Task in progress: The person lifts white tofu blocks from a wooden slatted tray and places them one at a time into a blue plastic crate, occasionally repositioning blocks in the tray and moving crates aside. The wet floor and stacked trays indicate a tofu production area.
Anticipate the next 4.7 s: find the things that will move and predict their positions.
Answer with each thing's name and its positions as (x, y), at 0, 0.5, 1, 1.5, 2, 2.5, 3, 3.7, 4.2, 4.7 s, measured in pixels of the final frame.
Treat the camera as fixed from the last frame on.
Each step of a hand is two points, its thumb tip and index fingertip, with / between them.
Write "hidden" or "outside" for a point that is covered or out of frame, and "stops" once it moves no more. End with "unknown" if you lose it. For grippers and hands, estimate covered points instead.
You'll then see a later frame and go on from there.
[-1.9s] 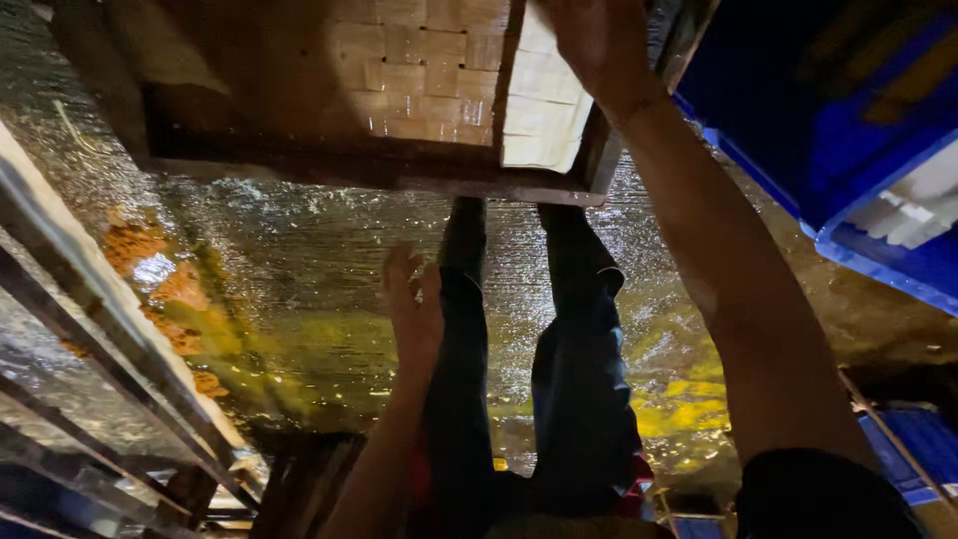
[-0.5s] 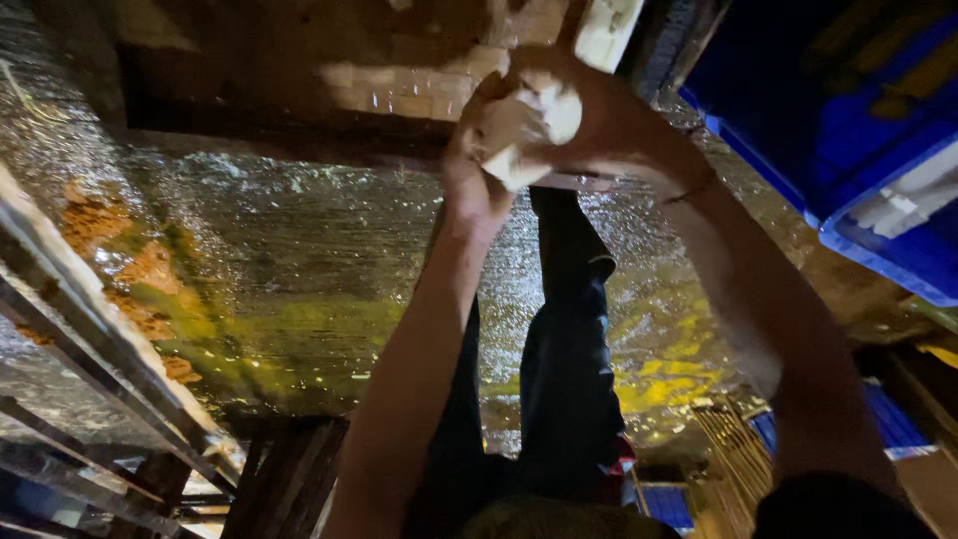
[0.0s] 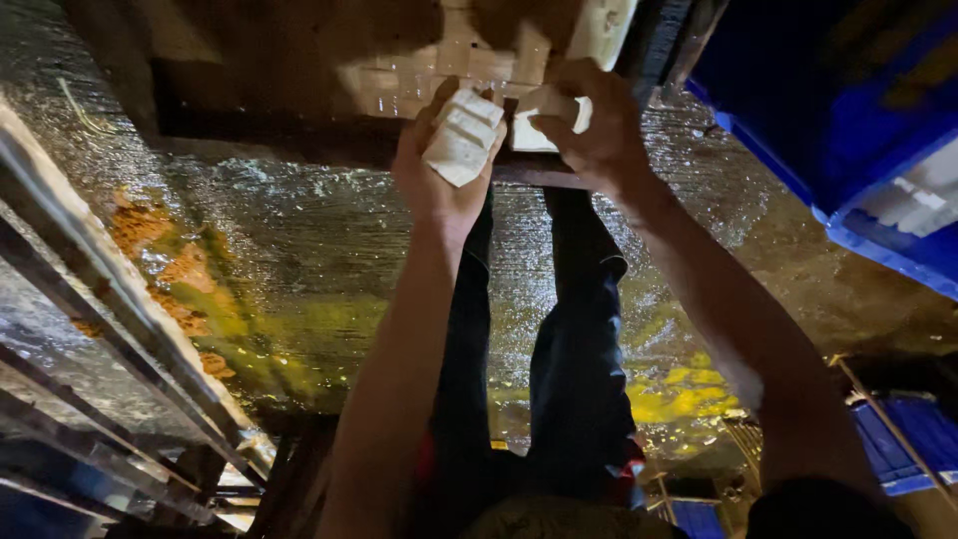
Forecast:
bunch of white tofu blocks: (463, 136) (754, 222) (839, 202) (864, 189) hidden hidden hidden hidden hidden hidden
bunch of white tofu blocks: (546, 123) (858, 198) outside outside hidden hidden hidden hidden hidden hidden
bunch of white tofu blocks: hidden (611, 47) (611, 47) (611, 47) (597, 63) (588, 75) (561, 141) (525, 161) (481, 159) (483, 173)
bunch of white tofu blocks: hidden (564, 142) (564, 142) (564, 142) (564, 142) (564, 142) (564, 142) (564, 142) (551, 135) (542, 136)
left hand: (427, 111)/(455, 77) (718, 154)/(801, 158) (855, 221)/(880, 199) (877, 246)/outside (487, 241)/(467, 203) (497, 214)/(473, 176) (523, 107)/(553, 87) (486, 140)/(527, 111) (445, 149)/(474, 100) (453, 156)/(489, 106)
right hand: (534, 130)/(555, 88) (751, 260)/(819, 192) (919, 228)/(935, 205) outside unknown

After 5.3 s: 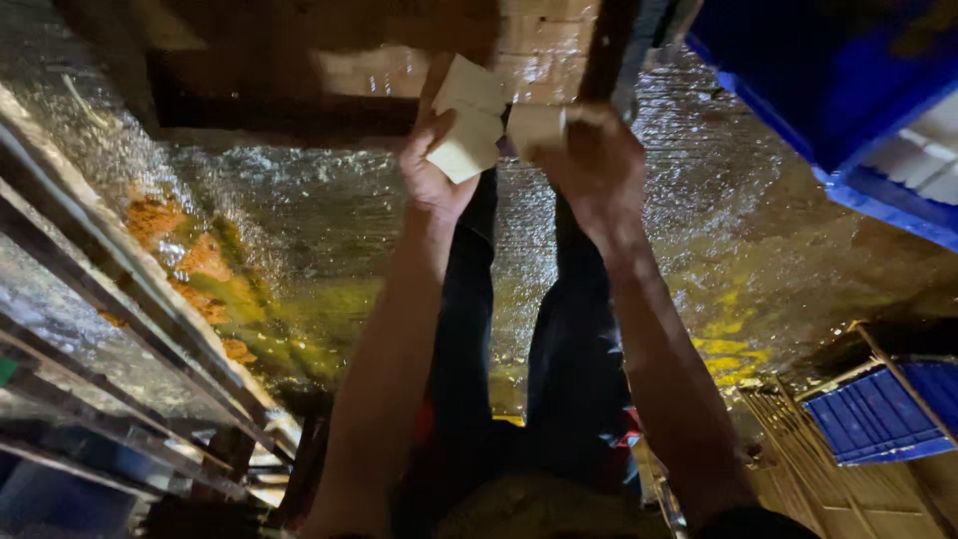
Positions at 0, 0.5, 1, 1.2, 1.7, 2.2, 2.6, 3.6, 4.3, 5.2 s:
wooden tray with woven bamboo base: (367, 52) (367, 52) (367, 52) (367, 52) outside outside (379, 350) (346, 516) (359, 505) (382, 450)
bunch of white tofu blocks: (467, 120) (804, 223) (840, 82) (872, 100) hidden hidden hidden hidden hidden hidden
bunch of white tofu blocks: (539, 130) (916, 167) (868, 69) (902, 72) hidden hidden hidden hidden hidden hidden
left hand: (436, 112)/(454, 43) (751, 126)/(775, 81) (755, 171)/(745, 69) (635, 157)/(608, 91) (288, 67)/(268, 81) (277, 230)/(293, 210) (365, 467)/(378, 436) (543, 530)/(554, 515) outside/(508, 532) outside/(482, 529)
right hand: (526, 139)/(543, 109) (792, 290)/(844, 172) (810, 80)/(881, 39) (950, 91)/outside (578, 30)/outside (649, 213)/(684, 178) outside outside outside outside/(356, 530)

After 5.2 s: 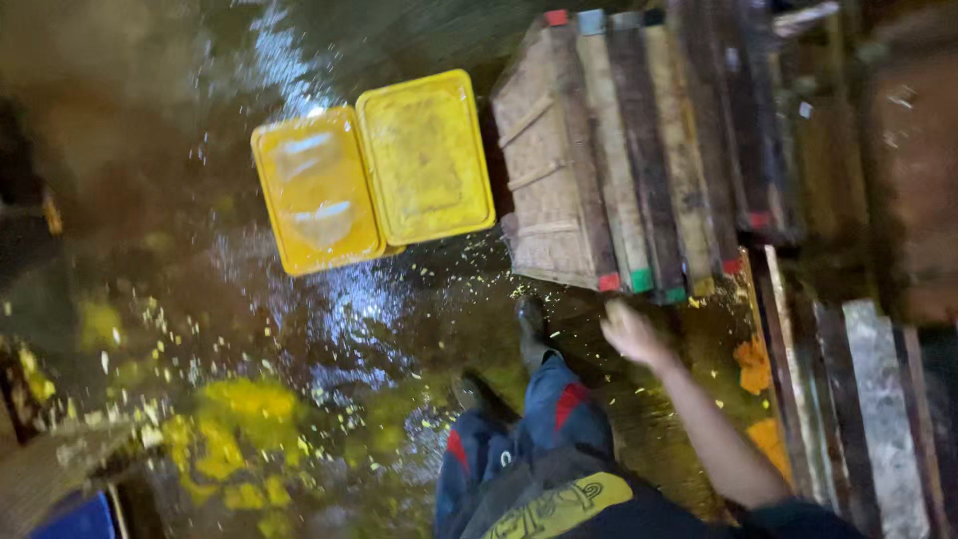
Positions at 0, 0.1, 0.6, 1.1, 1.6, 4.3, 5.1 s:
left hand: (410, 467)/(404, 465) (405, 443)/(398, 442) (402, 361)/(392, 341) (489, 519)/(509, 509) outside/(486, 535) outside outside
right hand: (596, 317)/(600, 305) (624, 404)/(633, 389) (597, 505)/(616, 488) outside outside unknown

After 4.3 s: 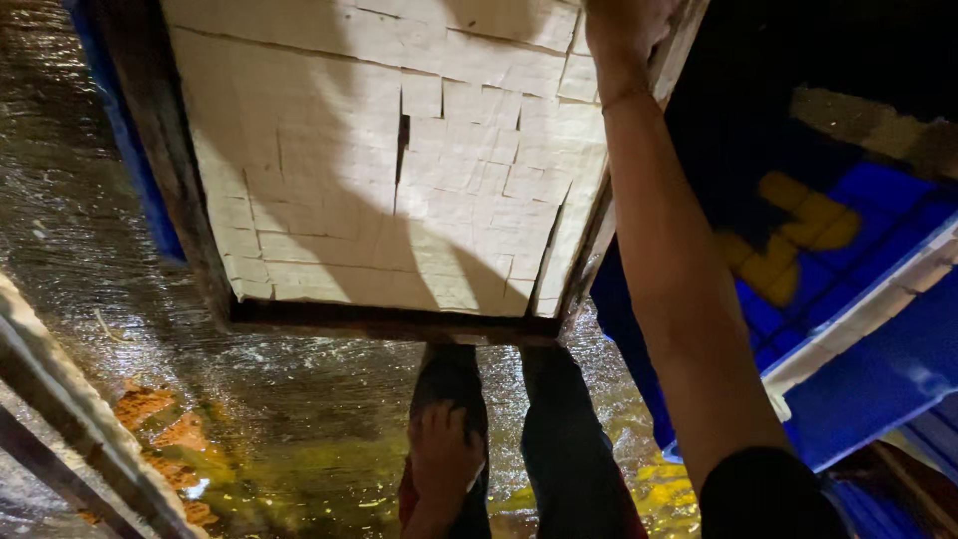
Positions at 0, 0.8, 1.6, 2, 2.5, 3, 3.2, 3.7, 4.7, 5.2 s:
bunch of white tofu blocks: hidden (587, 68) (532, 187) (488, 221) (485, 238) (474, 259) (507, 299) (712, 420) (667, 371) hidden
bunch of white tofu blocks: (576, 120) (576, 120) (576, 120) (572, 117) (559, 160) (552, 168) (605, 268) (716, 380) (739, 406) hidden
left hand: (471, 431)/(458, 410) (476, 427)/(465, 409) (489, 153)/(519, 116) (484, 213)/(477, 177) (455, 227)/(474, 194) (447, 246)/(470, 212) (481, 286)/(512, 256) (695, 404)/(720, 386) (710, 393)/(684, 367) (595, 430)/(597, 402)

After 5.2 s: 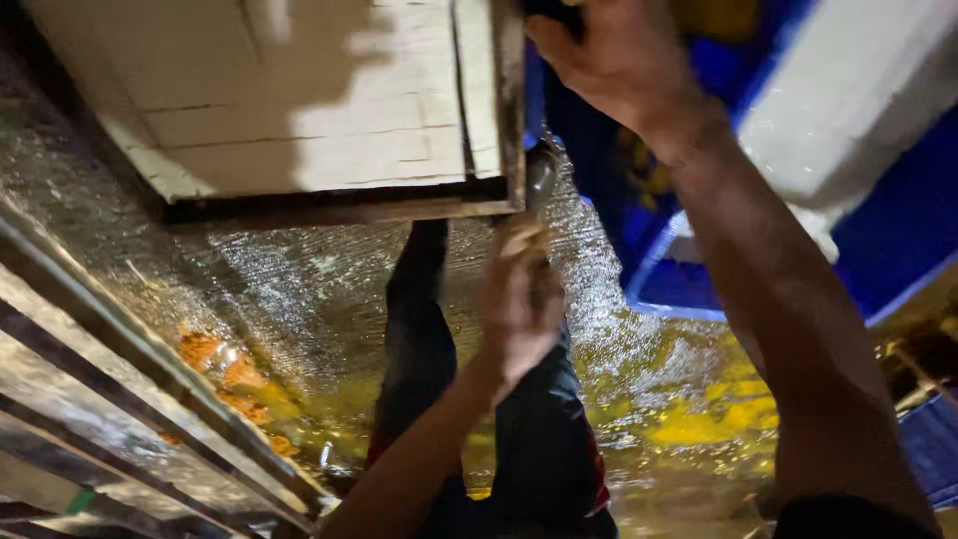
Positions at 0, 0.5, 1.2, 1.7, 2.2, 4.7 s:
bunch of white tofu blocks: hidden outside (461, 38) (464, 92) (510, 181) hidden
left hand: (555, 279)/(547, 241) (438, 339)/(418, 312) (440, 330)/(425, 308) (436, 327)/(422, 306) (432, 336)/(421, 314) (429, 315)/(418, 296)
right hand: (542, 29)/outside outside (457, 73)/(448, 15) (470, 131)/(454, 71) (517, 220)/(503, 134) unknown

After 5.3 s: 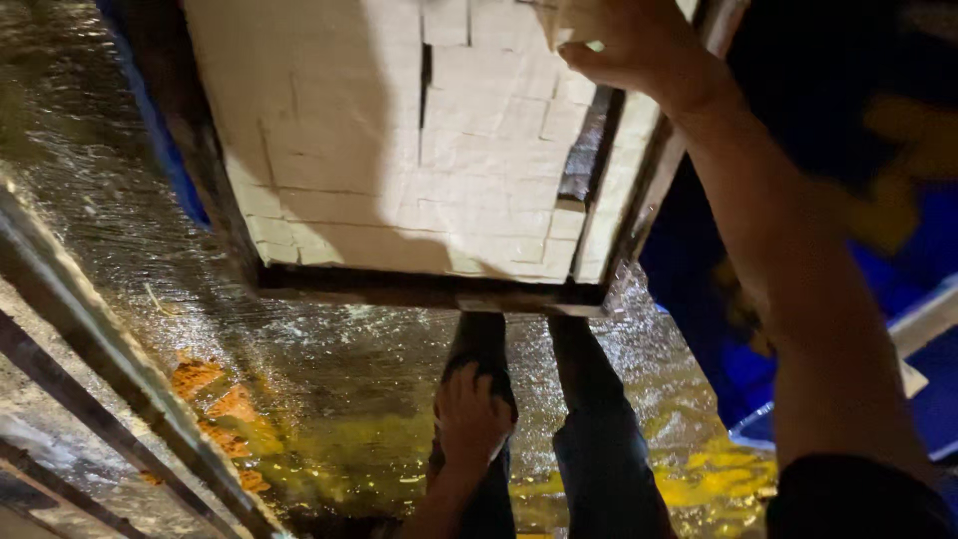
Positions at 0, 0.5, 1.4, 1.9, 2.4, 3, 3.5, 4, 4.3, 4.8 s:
bunch of white tofu blocks: (572, 21) (715, 186) hidden hidden hidden hidden hidden hidden hidden hidden
bunch of white tofu blocks: hidden hidden hidden hidden hidden (567, 124) (538, 137) (905, 424) (805, 332) (865, 387)
right hand: (560, 58)/(572, 5) (752, 198)/(733, 153) (870, 327)/(895, 288) unknown

